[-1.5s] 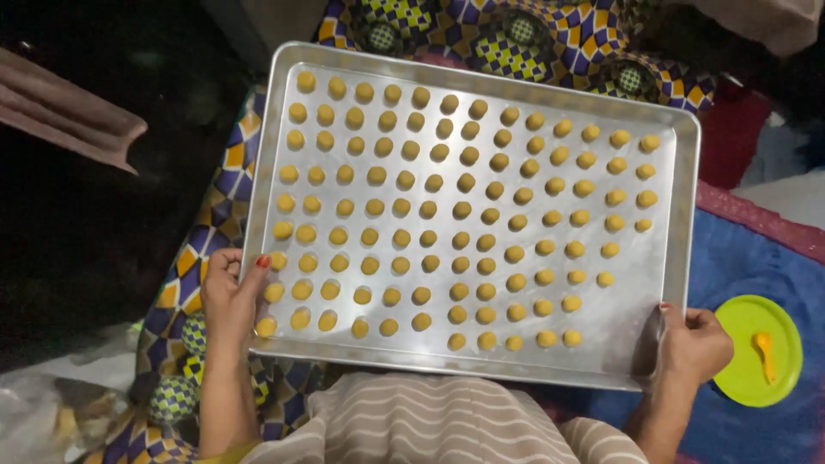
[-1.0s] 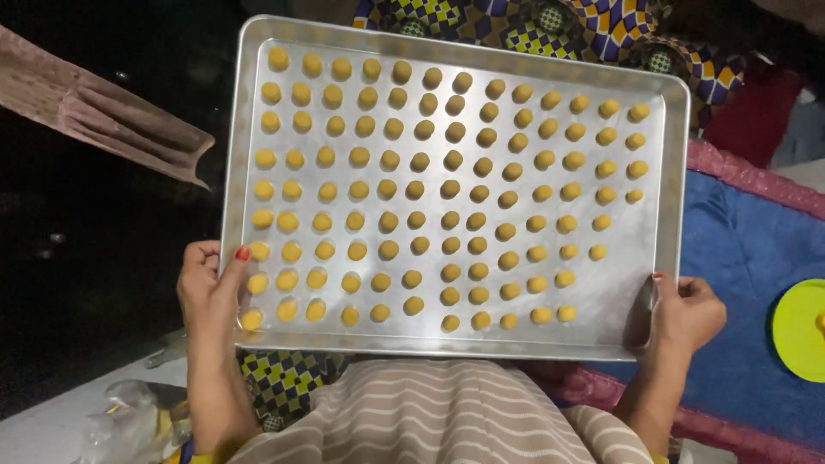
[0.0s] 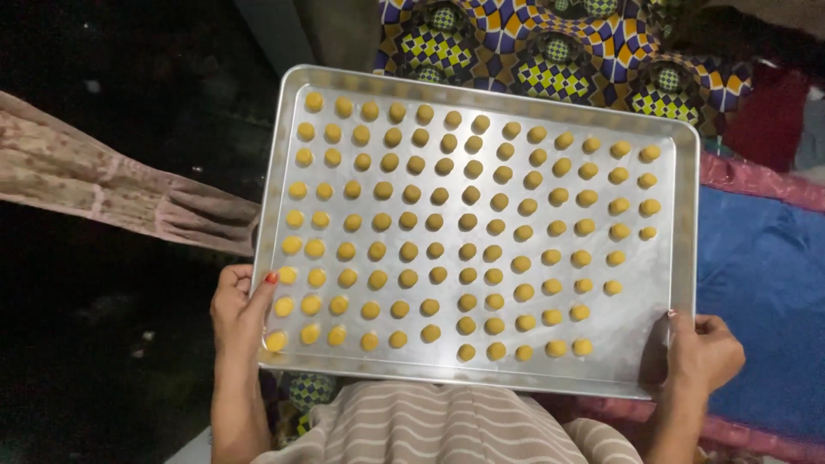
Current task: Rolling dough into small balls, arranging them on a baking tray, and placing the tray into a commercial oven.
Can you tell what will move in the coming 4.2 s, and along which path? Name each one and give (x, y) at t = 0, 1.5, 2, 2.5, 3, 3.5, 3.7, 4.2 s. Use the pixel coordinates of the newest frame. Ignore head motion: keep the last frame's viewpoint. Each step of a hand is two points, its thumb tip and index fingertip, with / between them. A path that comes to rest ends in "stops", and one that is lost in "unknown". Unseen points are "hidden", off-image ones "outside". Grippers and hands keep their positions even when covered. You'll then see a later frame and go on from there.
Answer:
left hand: (273, 281)/(261, 279) (273, 276)/(263, 273) (284, 283)/(264, 277) (291, 285)/(264, 278) (281, 281)/(261, 276) (262, 292)/(256, 272) (252, 291)/(252, 271) (248, 277)/(244, 264)

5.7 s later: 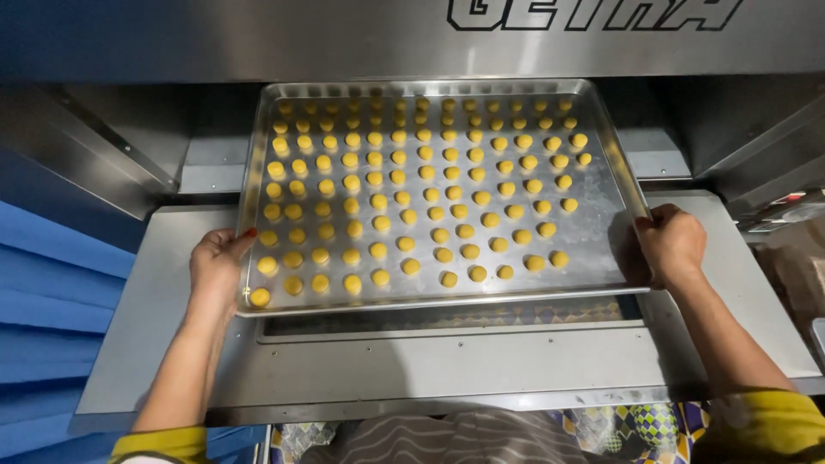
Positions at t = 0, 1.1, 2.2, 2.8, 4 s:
metal baking tray with dough balls: (436, 191) (412, 131) (423, 91) (436, 94) (436, 94)
steel oven door with window and black handle: (445, 322) (445, 322) (445, 322) (446, 253) (454, 208)
left hand: (252, 235)/(244, 236) (293, 230)/(281, 218) (333, 177)/(316, 146) (343, 402)/(347, 312) (357, 203)/(309, 161)
right hand: (644, 223)/(649, 222) (563, 222)/(579, 220) (566, 177)/(560, 139) (557, 360)/(562, 313) (551, 264)/(558, 244)

